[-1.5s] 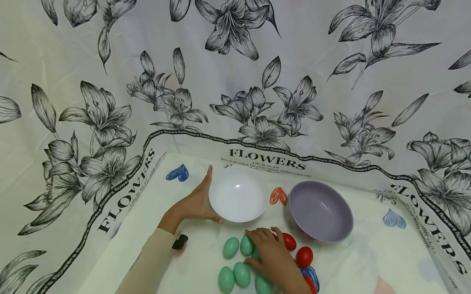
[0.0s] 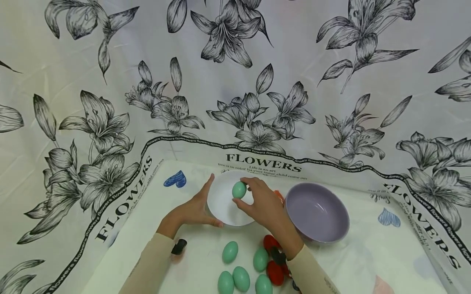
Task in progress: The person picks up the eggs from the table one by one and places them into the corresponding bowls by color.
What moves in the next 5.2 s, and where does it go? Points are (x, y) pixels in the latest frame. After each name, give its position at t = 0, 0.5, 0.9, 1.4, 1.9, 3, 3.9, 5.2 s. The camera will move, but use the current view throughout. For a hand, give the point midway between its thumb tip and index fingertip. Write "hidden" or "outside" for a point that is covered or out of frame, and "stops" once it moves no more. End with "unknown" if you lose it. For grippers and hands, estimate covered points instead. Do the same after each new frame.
mint green egg: (239, 190) (232, 186) (230, 189) (228, 193) (232, 195) (232, 203) stops
right hand: (232, 191) (224, 186) (222, 190) (221, 194) (225, 192) (255, 247) (255, 260) (255, 257)

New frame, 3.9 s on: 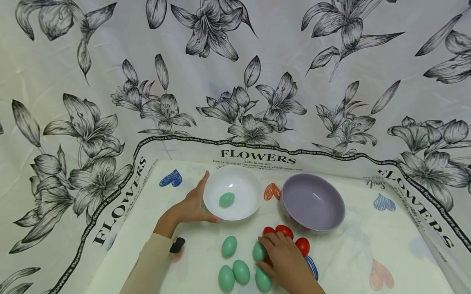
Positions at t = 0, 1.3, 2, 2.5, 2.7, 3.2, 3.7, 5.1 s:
mint green egg: (260, 252) (259, 248) (259, 222) (249, 204) (246, 200) (240, 193) (237, 194) (233, 197)
right hand: (253, 254) (253, 251) (252, 226) (242, 207) (239, 203) (233, 195) (230, 196) (227, 199)

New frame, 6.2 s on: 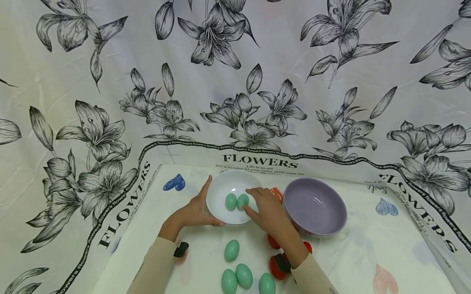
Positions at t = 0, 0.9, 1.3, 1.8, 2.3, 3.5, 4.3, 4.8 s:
mint green egg: (232, 251) (232, 251) (232, 251) (229, 251) (230, 248) (251, 211) (245, 183) (226, 187)
right hand: (239, 201) (228, 243) (225, 249) (223, 253) (223, 251) (245, 213) (239, 184) (219, 188)

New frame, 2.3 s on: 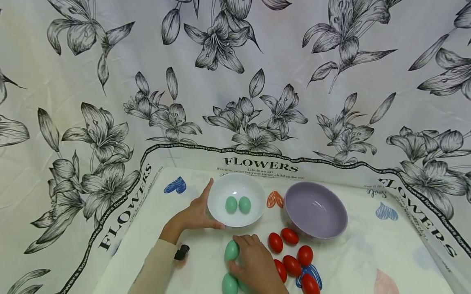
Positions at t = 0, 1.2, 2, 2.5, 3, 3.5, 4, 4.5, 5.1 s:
mint green egg: (232, 251) (252, 214) (247, 185) (228, 189) (224, 196) (221, 201) stops
right hand: (224, 254) (246, 215) (241, 187) (221, 190) (217, 197) (214, 202) (215, 205) (216, 203) (231, 194)

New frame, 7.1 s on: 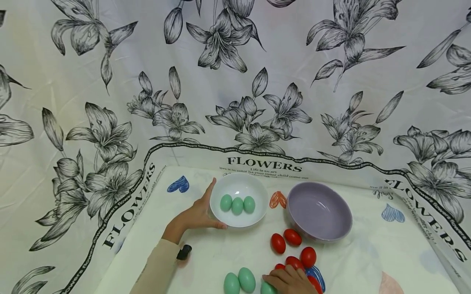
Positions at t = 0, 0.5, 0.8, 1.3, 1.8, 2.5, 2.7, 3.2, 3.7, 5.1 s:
mint green egg: (268, 287) (268, 281) (271, 265) (269, 235) (252, 210) (233, 205) (230, 206) (228, 210) stops
right hand: outside (259, 285) (259, 269) (259, 237) (244, 214) (224, 206) (222, 208) (219, 213) (219, 215) (228, 211)

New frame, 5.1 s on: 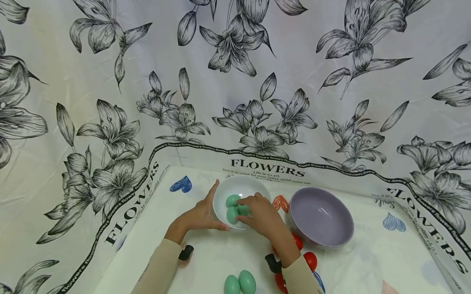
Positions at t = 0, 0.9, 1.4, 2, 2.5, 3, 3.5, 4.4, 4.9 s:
mint green egg: (247, 283) (247, 283) (247, 283) (247, 283) (247, 283) (248, 281) (258, 252) (255, 216) (251, 205)
right hand: (231, 213) (264, 235) (255, 267) (244, 280) (238, 287) (239, 286) (250, 256) (248, 220) (243, 208)

